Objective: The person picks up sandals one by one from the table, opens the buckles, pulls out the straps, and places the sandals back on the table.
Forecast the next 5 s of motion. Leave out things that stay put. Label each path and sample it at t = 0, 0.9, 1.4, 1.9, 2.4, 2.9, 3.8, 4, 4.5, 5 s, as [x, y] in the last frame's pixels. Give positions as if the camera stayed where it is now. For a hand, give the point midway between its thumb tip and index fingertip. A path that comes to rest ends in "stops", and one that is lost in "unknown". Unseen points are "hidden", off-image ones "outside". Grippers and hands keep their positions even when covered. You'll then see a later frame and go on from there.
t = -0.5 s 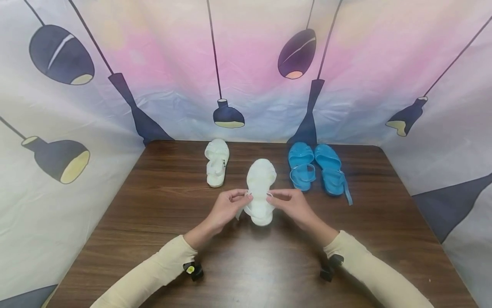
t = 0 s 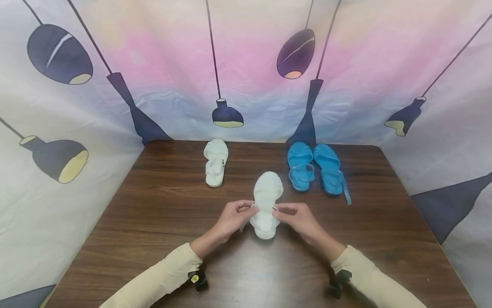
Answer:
left hand: [252, 207] [252, 216] [251, 217] [250, 221] stops
right hand: [267, 211] [272, 212] [256, 208] [253, 216] stops

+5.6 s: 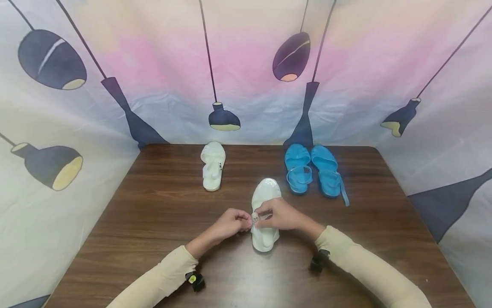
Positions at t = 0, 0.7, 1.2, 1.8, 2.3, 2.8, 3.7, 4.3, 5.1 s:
left hand: [246, 226] [245, 228] [246, 227] [244, 227] [245, 223] [245, 221] [247, 212] [234, 221] [246, 217]

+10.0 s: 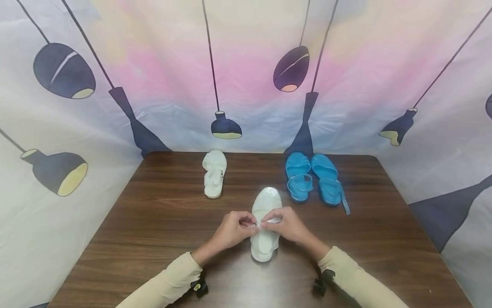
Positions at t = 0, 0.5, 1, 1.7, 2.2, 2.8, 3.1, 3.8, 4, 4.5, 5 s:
right hand: [256, 224] [256, 224] [256, 226] [264, 221] [271, 213] [260, 207] [259, 205] [274, 227] [271, 232] [266, 234] [265, 230]

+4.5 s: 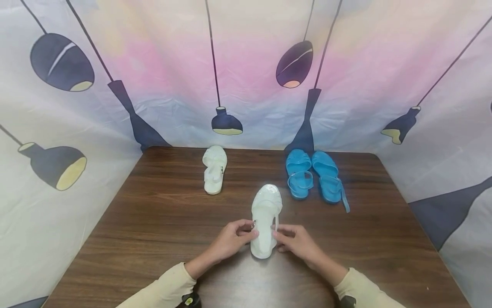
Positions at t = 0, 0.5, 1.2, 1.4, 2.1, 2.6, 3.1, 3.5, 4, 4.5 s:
white sandal: [265, 221] [265, 220] [260, 195] [259, 188] [247, 171] [242, 167] stops
left hand: [251, 229] [250, 228] [245, 202] [243, 195] [234, 175] [228, 168] [226, 165] [223, 167] [228, 172] [250, 174]
right hand: [266, 231] [265, 227] [261, 201] [259, 193] [249, 174] [243, 167] [242, 166] [240, 168] [245, 170] [270, 166]

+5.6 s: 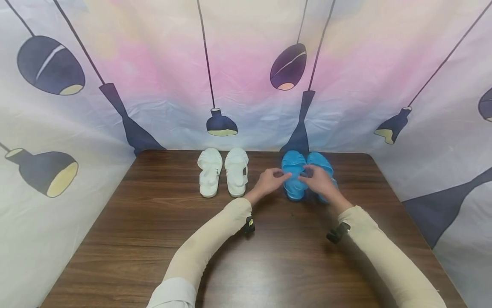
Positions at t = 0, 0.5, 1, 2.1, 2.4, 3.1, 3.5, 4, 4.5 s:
blue sandal: [294, 176] [295, 176] [293, 176] [275, 203] [270, 215] [268, 227] stops
left hand: [282, 173] [285, 177] [283, 179] [262, 208] [256, 221] [253, 236] [250, 237] [249, 242] [247, 242]
right hand: [296, 171] [296, 173] [297, 174] [279, 204] [273, 216] [271, 229] [260, 224] [250, 233] [251, 237]

